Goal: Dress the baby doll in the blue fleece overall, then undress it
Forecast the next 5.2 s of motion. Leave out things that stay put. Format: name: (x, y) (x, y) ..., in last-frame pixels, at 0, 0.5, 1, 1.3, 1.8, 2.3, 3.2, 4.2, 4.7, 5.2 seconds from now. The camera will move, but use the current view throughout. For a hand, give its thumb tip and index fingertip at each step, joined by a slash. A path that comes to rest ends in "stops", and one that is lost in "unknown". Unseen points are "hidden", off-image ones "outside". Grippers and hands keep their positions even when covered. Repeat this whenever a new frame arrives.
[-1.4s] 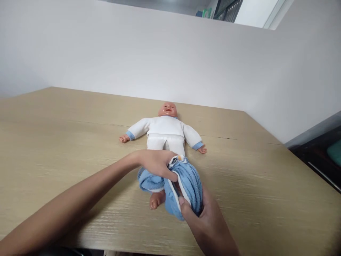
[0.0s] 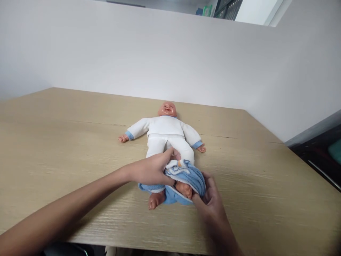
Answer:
blue fleece overall: (178, 181) (174, 171) (170, 170) (170, 170) (170, 169) (169, 170) (168, 171) (167, 167) (167, 170) (165, 159)
left hand: (175, 185)/(180, 163) (174, 177)/(173, 166) (158, 168)/(153, 158) (144, 178)/(148, 165) (149, 165)/(154, 163) (148, 162)/(151, 157) (148, 155)/(155, 157) (153, 150)/(150, 149) (148, 157)/(156, 157) (150, 135)/(149, 137)
right hand: (187, 188)/(193, 173) (192, 173)/(190, 164) (187, 152)/(186, 155) (185, 152)/(182, 149) (186, 152)/(181, 148) (185, 153)/(180, 150) (185, 154)/(180, 150) (180, 147)/(181, 149) (181, 152)/(179, 153) (181, 140)/(184, 144)

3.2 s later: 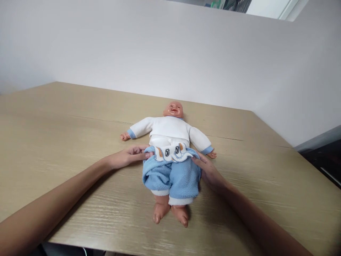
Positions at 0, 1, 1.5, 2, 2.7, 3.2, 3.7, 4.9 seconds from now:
baby doll in white suit: (170, 138) (170, 138) (168, 142) (169, 143) (168, 144) (167, 145) stops
blue fleece overall: (172, 173) (170, 169) (170, 172) (170, 160) (168, 161) (166, 163) stops
left hand: (152, 156)/(158, 157) (157, 150)/(153, 149) (152, 158)/(160, 157) (154, 135)/(153, 136) (153, 137)/(156, 138) (148, 151)/(148, 145) (148, 140)/(154, 135) (148, 138)/(148, 139)
right hand: (190, 156)/(184, 151) (186, 148)/(185, 150) (186, 154)/(184, 154) (187, 141)/(190, 145) (189, 138)/(184, 135) (187, 155)/(188, 150) (190, 147)/(187, 144) (189, 142)/(184, 144)

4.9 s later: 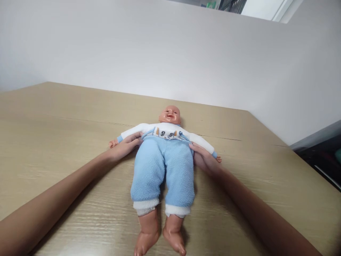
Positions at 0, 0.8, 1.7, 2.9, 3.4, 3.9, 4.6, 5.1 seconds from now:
blue fleece overall: (164, 167) (165, 163) (165, 170) (166, 168) (168, 170) (169, 168) (167, 160) (169, 162)
left hand: (146, 141)/(146, 141) (148, 141)/(146, 144) (148, 135)/(148, 135) (149, 139)/(150, 142) (149, 137)/(150, 142) (145, 130)/(145, 131) (144, 133)/(146, 131) (145, 143)/(146, 140)
right hand: (189, 144)/(183, 146) (190, 147)/(182, 139) (189, 147)/(189, 146) (189, 140)/(185, 139) (188, 140)/(188, 143) (178, 121)/(179, 126) unknown

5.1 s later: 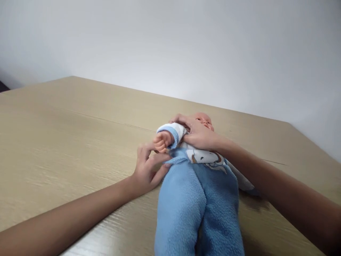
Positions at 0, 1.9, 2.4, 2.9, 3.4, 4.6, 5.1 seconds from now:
baby doll in white suit: (199, 178) (194, 171) (196, 172) (193, 171) (193, 171) (195, 175) (198, 177)
blue fleece overall: (199, 198) (192, 197) (194, 199) (191, 198) (191, 199) (191, 207) (195, 209)
left hand: (166, 161)/(169, 158) (178, 130)/(172, 133) unknown
right hand: (181, 138)/(170, 128) (193, 143)/(192, 138) (197, 143)/(196, 138) (197, 142)/(195, 137) (197, 145)/(198, 141) (258, 162)/(259, 149) (238, 167)/(228, 159)

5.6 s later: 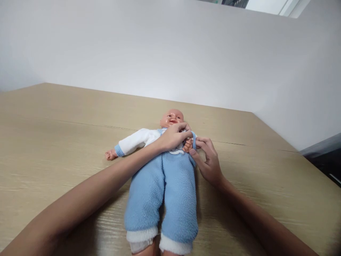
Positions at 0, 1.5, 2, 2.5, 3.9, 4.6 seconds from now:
left hand: (193, 135)/(189, 136) (187, 134)/(186, 130) (184, 132)/(185, 128) (184, 135)/(185, 132) (145, 147)/(145, 151) (144, 143)/(146, 143)

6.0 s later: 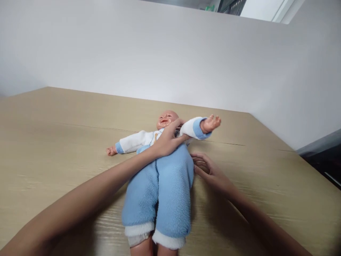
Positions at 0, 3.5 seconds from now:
right hand: (192, 164)/(190, 156) (176, 172)/(172, 168)

